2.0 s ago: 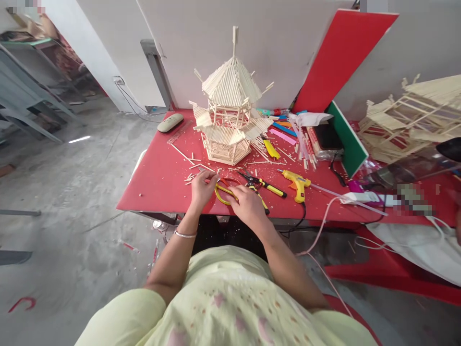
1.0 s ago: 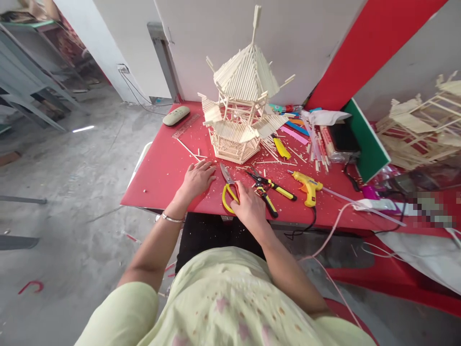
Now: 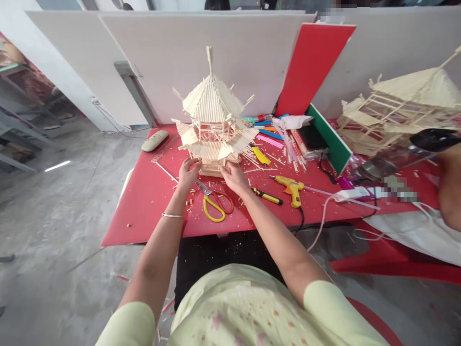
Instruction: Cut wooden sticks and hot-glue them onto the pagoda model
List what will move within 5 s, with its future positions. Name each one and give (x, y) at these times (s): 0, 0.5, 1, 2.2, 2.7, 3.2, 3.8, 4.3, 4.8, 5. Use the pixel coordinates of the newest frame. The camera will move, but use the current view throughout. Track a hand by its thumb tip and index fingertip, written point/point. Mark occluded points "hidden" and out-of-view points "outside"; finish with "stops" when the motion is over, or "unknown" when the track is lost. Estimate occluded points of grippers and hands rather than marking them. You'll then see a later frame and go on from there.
wooden stick pagoda model: (214, 127) (204, 123) (197, 120) stops
long wooden stick: (165, 170) (165, 170) (165, 170) (165, 170) (165, 170) (165, 170) (165, 170) (165, 170) (165, 170) (156, 167)
long wooden stick: hidden hidden hidden hidden hidden hidden hidden hidden (216, 185) (211, 196)
right hand: (220, 166)/(221, 168) (219, 158)/(217, 160) (217, 151)/(214, 152) unknown

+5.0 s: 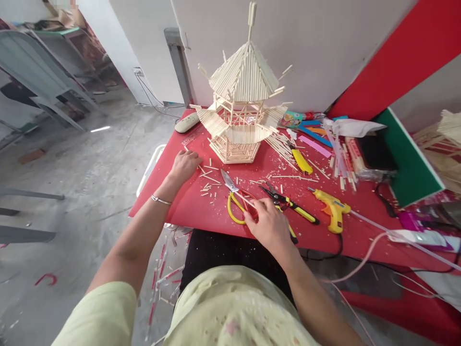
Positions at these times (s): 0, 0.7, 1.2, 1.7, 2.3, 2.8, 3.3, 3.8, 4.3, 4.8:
yellow and red handled scissors: (236, 197) (251, 204) (262, 189) stops
long wooden stick: (188, 151) (207, 199) (208, 181) (209, 193) (204, 199) stops
long wooden stick: (245, 199) (243, 213) (258, 192) (240, 183) (221, 170) stops
left hand: (198, 164)/(200, 166) (219, 197)/(222, 180) (212, 175)/(214, 169) (212, 192)/(216, 193) (198, 175)/(202, 177) (202, 177)/(204, 180) (200, 177)/(199, 182) (198, 178)/(203, 177) stops
right hand: (249, 212)/(250, 205) (256, 221)/(262, 213) (264, 203)/(270, 189) (244, 209)/(241, 191) (217, 178)/(215, 179) (212, 176)/(210, 178) (211, 172)/(210, 176) (205, 177)/(204, 177) (206, 178)/(204, 174) (209, 177)/(205, 175)

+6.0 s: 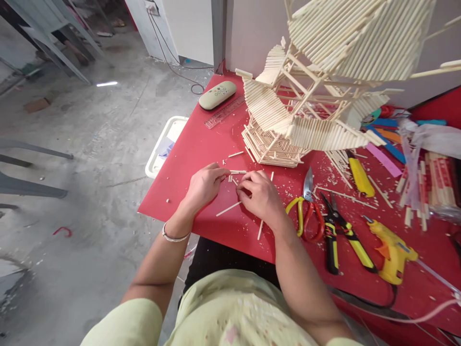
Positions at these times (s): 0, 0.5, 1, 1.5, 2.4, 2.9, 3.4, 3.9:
left hand: (221, 175)/(231, 174) (225, 179)/(232, 175) (228, 179)/(232, 175) (226, 180)/(232, 176) (226, 182)/(232, 178) (226, 183)/(232, 179) (223, 184)/(230, 184) (222, 185)/(227, 185)

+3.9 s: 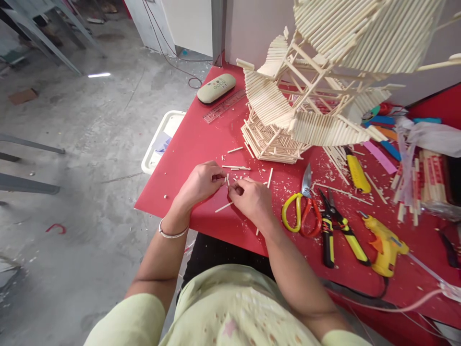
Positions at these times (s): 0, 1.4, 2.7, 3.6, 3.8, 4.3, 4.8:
right hand: (233, 188)/(234, 193) (231, 186)/(228, 181) (244, 183)/(240, 180) (236, 185)/(234, 187) (242, 184)/(242, 183) (233, 182)/(233, 184) (233, 183)/(230, 175)

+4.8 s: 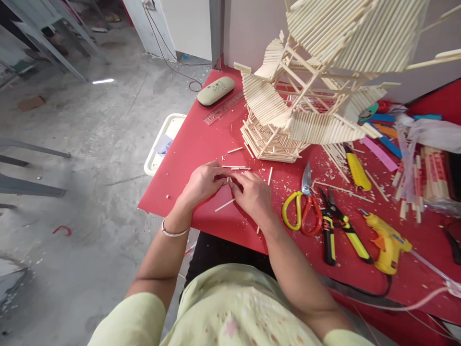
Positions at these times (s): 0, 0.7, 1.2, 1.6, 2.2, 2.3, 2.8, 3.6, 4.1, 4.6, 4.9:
long wooden stick: (225, 205) (225, 205) (225, 205) (225, 205) (225, 205) (225, 205) (225, 205) (225, 205) (225, 205) (264, 205) (273, 219)
left hand: (225, 179)/(232, 176) (223, 180)/(228, 178) (222, 180)/(226, 182) (222, 180)/(225, 184) (221, 180)/(225, 184) (221, 180)/(225, 183) (221, 180)/(224, 184) (221, 181)/(226, 183) (225, 173)/(223, 180) (243, 193)/(241, 199) (239, 203)/(241, 204)
right hand: (233, 182)/(230, 175) (231, 182)/(228, 177) (234, 181)/(231, 176) (236, 182)/(233, 183) (239, 182)/(239, 188) (239, 182)/(239, 188) (238, 182)/(240, 189) (244, 180)/(244, 187) (284, 183)/(278, 181) (314, 235)/(310, 227) (335, 241)/(336, 228)

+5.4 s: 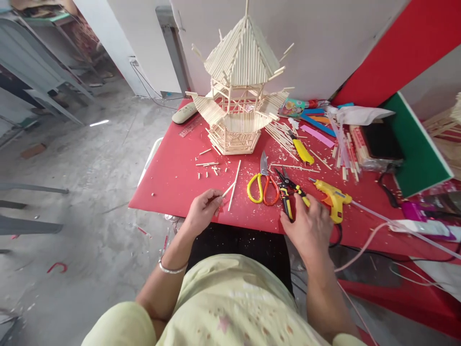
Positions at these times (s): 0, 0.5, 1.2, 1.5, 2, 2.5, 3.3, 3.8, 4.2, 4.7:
yellow and black cutting pliers: (290, 190) (274, 199) (245, 215) (241, 220) (237, 219) (242, 228) (237, 217) (227, 217) (225, 215) (221, 216)
long wooden stick: (225, 193) (210, 193) (208, 190) (213, 194) (218, 199) (222, 208) (199, 197) (196, 181) (200, 179) (200, 178)
left hand: (223, 197)/(223, 199) (214, 196)/(215, 198) (208, 196)/(211, 196) (213, 199)/(214, 202) (216, 205)/(219, 210) (223, 212)/(218, 228) (203, 198)/(205, 201) (193, 182)/(196, 184) (196, 180)/(199, 182) (195, 178)/(197, 180)

